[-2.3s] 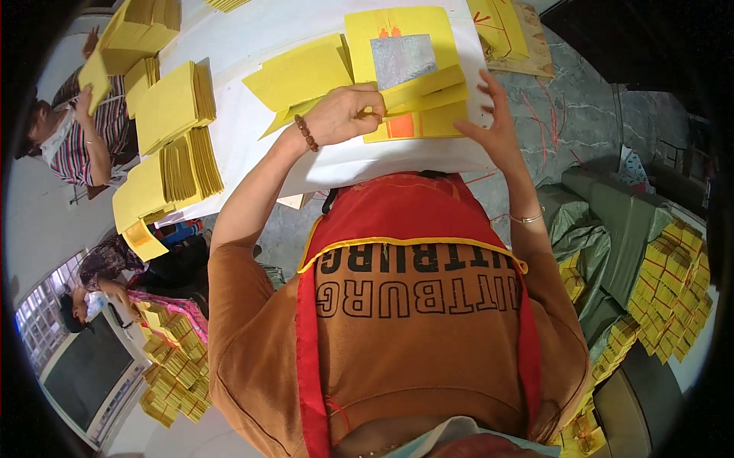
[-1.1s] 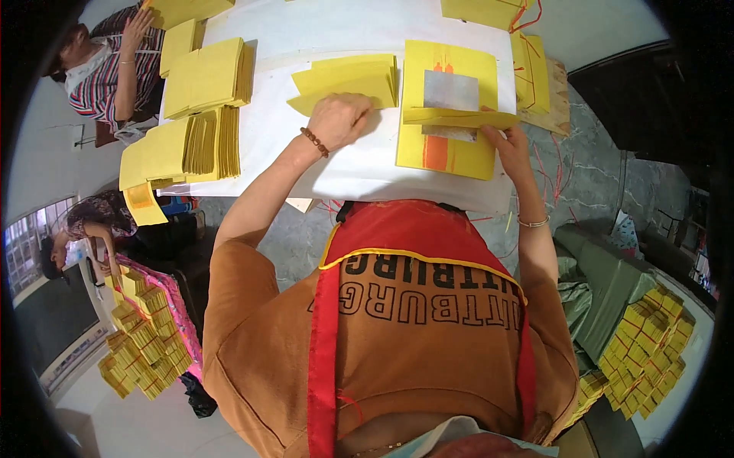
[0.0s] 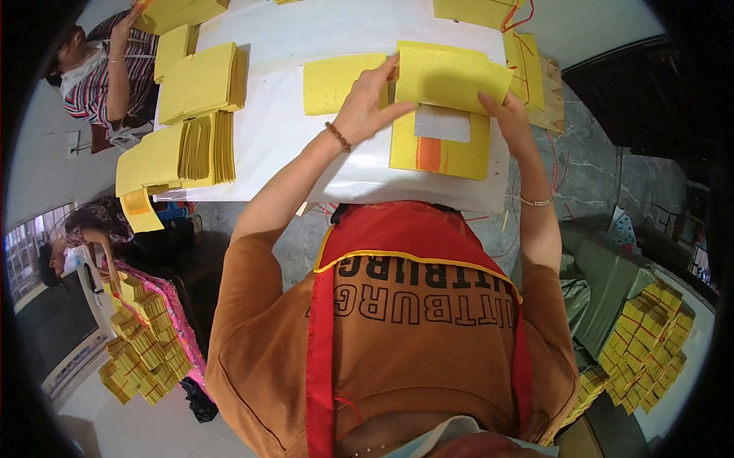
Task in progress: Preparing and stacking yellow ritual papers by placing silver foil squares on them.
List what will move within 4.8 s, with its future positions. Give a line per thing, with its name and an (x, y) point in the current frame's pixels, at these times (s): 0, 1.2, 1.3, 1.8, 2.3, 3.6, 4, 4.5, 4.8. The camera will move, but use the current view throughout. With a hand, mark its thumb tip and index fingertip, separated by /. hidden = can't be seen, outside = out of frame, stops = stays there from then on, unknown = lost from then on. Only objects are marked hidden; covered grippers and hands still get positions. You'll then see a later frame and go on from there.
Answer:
yellow ritual paper sheaf with silver foil: (452, 79) (438, 111) (440, 112) (440, 112) (440, 110) (349, 85) stops
left hand: (407, 91)/(403, 63) (397, 112)/(380, 127) (398, 111)/(381, 126) (406, 110)/(394, 93) (434, 170)/(449, 131) (351, 106)/(367, 82) (362, 113)/(366, 84) (367, 114)/(382, 98) (366, 112)/(382, 95)
right hand: (482, 92)/(476, 85) (472, 127)/(479, 109) (472, 128)/(476, 112) (471, 132)/(474, 120) (453, 153)/(465, 128) (453, 167)/(458, 141) (458, 160)/(460, 138) (469, 157)/(470, 135) (475, 149)/(477, 127)

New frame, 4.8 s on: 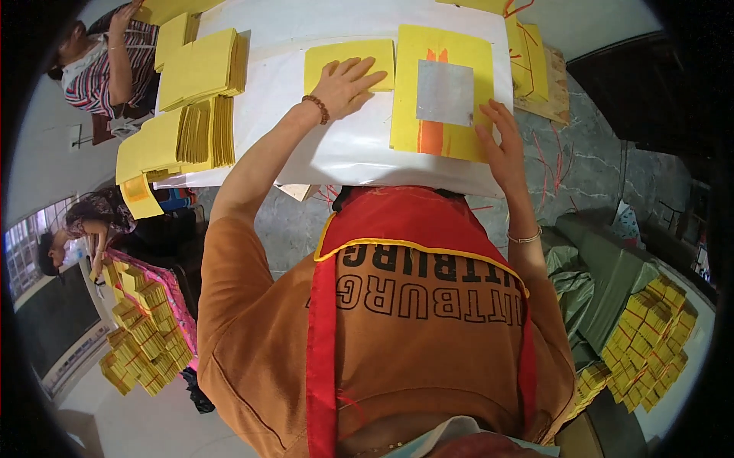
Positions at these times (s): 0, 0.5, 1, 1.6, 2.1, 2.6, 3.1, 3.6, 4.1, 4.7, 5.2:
yellow ritual paper sheaf with silver foil: (444, 92) (444, 92) (444, 92) (444, 92) (444, 92) (443, 88) (443, 87) (445, 87) (442, 115) (444, 95) (444, 93)
left hand: (367, 93)/(384, 75) (408, 111)/(386, 79) (425, 157)/(402, 86) (428, 155)/(405, 88) (415, 143)/(421, 132) (413, 129)/(412, 126) (411, 123)/(410, 123) (401, 118)/(419, 101) (395, 135)/(406, 124) (407, 85)/(391, 100) (402, 80)/(389, 101)
right hand: (478, 129)/(481, 107) (511, 119)/(503, 101) (511, 116)/(497, 97) (496, 127)/(493, 99) (457, 158)/(460, 131) (493, 131)/(486, 108) (487, 134)/(483, 110) (474, 128)/(475, 116) (469, 156)/(464, 140) (471, 114)/(478, 94) (470, 106)/(480, 90)

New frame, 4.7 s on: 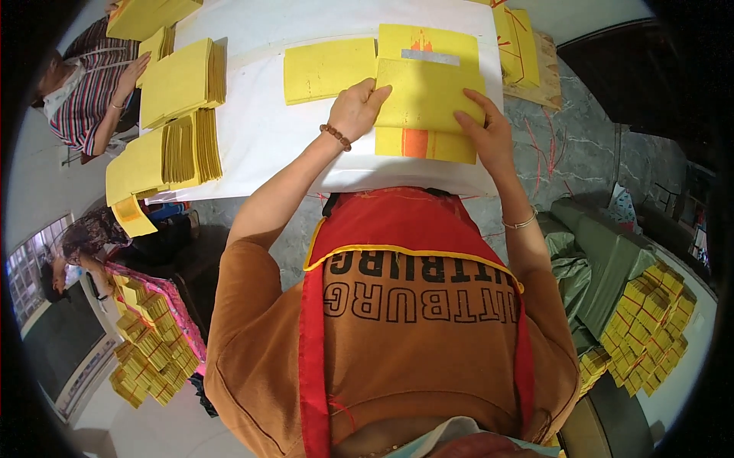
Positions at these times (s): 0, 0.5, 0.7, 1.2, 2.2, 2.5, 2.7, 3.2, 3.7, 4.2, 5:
yellow ritual paper sheaf with silver foil: (428, 96) (427, 94) (427, 94) (429, 96) (431, 94) (420, 81) (326, 50) (328, 67) stops
left hand: (388, 88)/(373, 104) (383, 83)/(372, 104) (383, 83)/(371, 106) (438, 122)/(441, 82) (427, 130)/(443, 99) (403, 103)/(422, 69) (321, 74)/(330, 44) (331, 88)/(349, 62) (327, 100)/(351, 67) (396, 155)/(411, 127) (390, 130)/(394, 130)
right hand: (457, 115)/(464, 92) (456, 106)/(465, 87) (455, 107)/(464, 89) (454, 108)/(464, 87) (451, 147)/(458, 118) (485, 126)/(481, 103) (491, 127)/(485, 106) (482, 124)/(474, 110) (463, 132)/(463, 115) (455, 134)/(458, 119) (493, 118)/(461, 116)

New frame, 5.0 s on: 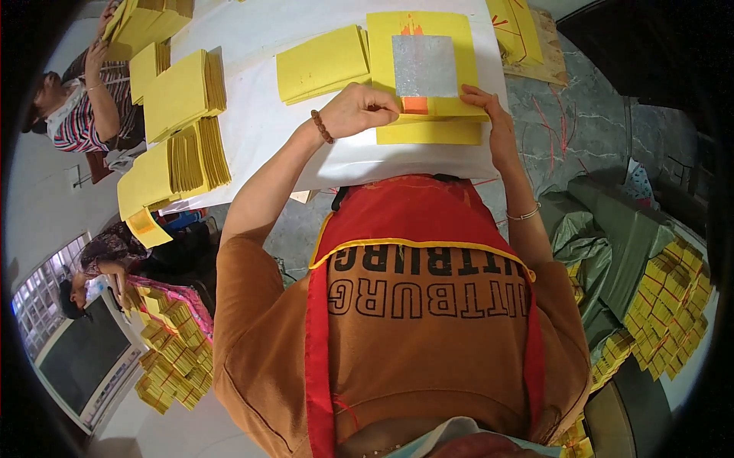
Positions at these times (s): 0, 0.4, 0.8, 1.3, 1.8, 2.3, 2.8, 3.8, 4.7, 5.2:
yellow ritual paper sheaf with silver foil: (424, 66) (424, 66) (424, 67) (424, 68) (429, 103) (429, 79) (427, 78) (429, 80) (390, 37) (317, 55)
left hand: (391, 118)/(395, 119) (392, 114)/(395, 117) (393, 115)/(395, 118) (396, 137)/(409, 110) (372, 123)/(399, 114) (390, 85)/(380, 94) (391, 77)/(373, 93) (435, 122)/(441, 83) (379, 68)/(399, 36) (313, 73)/(324, 48)
right hand: (495, 96)/(462, 98) (492, 104)/(465, 96) (481, 119)/(467, 96) (465, 117)/(466, 102) (462, 129)/(458, 112) (460, 97)/(464, 78) (461, 95)/(466, 76) (435, 146)/(440, 111) (461, 128)/(477, 90) (464, 124)/(470, 97)

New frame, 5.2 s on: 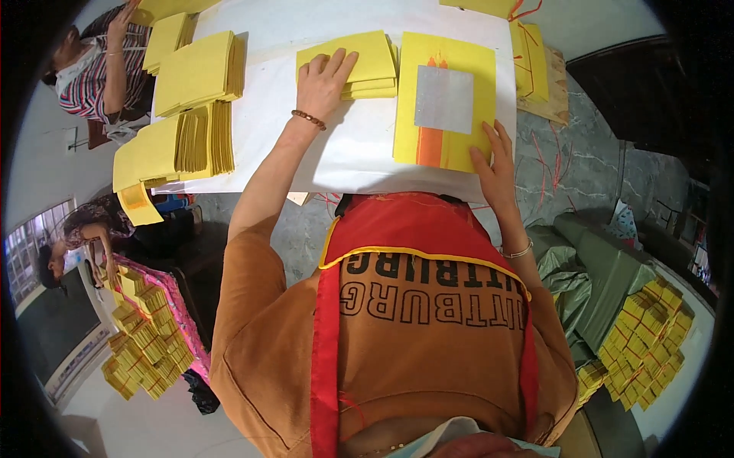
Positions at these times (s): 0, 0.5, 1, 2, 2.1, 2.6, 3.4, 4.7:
yellow ritual paper sheaf with silver foil: (444, 100) (444, 100) (444, 100) (444, 100) (444, 100) (444, 100) (443, 93) (441, 122)
left hand: (338, 77)/(354, 54) (358, 96)/(361, 72) (364, 94)/(369, 68) (427, 169)/(439, 118) unknown
right hand: (474, 149)/(484, 125) (472, 151)/(483, 125) (452, 172)/(463, 131) (450, 167)/(472, 115) (451, 164)/(472, 114) (453, 170)/(460, 127) (471, 159)/(475, 127) (471, 160)/(469, 144)

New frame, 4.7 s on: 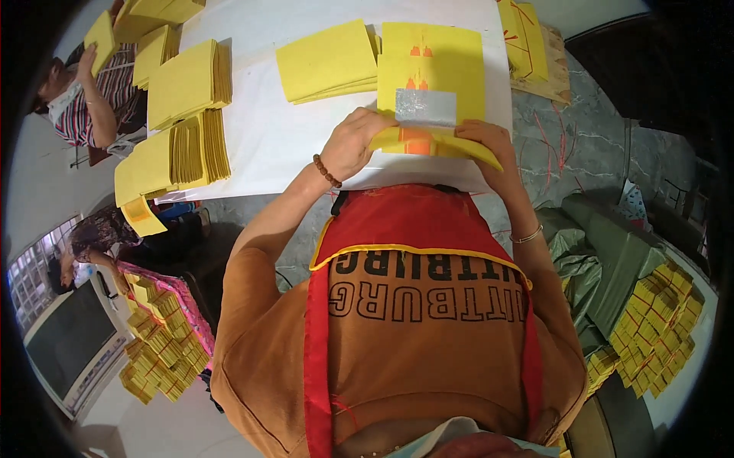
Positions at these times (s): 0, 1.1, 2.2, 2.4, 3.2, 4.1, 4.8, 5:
yellow ritual paper sheaf with silver foil: (429, 113) (430, 91) (433, 94) (434, 95) (436, 87) (329, 62) (325, 58) (321, 58)
left hand: (379, 136)/(399, 124) (392, 90)/(383, 102) (430, 110)/(434, 72) (426, 112)/(429, 69) (425, 109)/(446, 80) (330, 89)/(346, 56) (335, 90)/(347, 54) (380, 114)/(395, 86)
right hand: (465, 149)/(461, 133) (460, 107)/(473, 85) (420, 149)/(430, 115) (423, 152)/(427, 118) (489, 133)/(500, 99) (471, 135)/(479, 105) (465, 136)/(468, 113) (463, 135)/(461, 116)

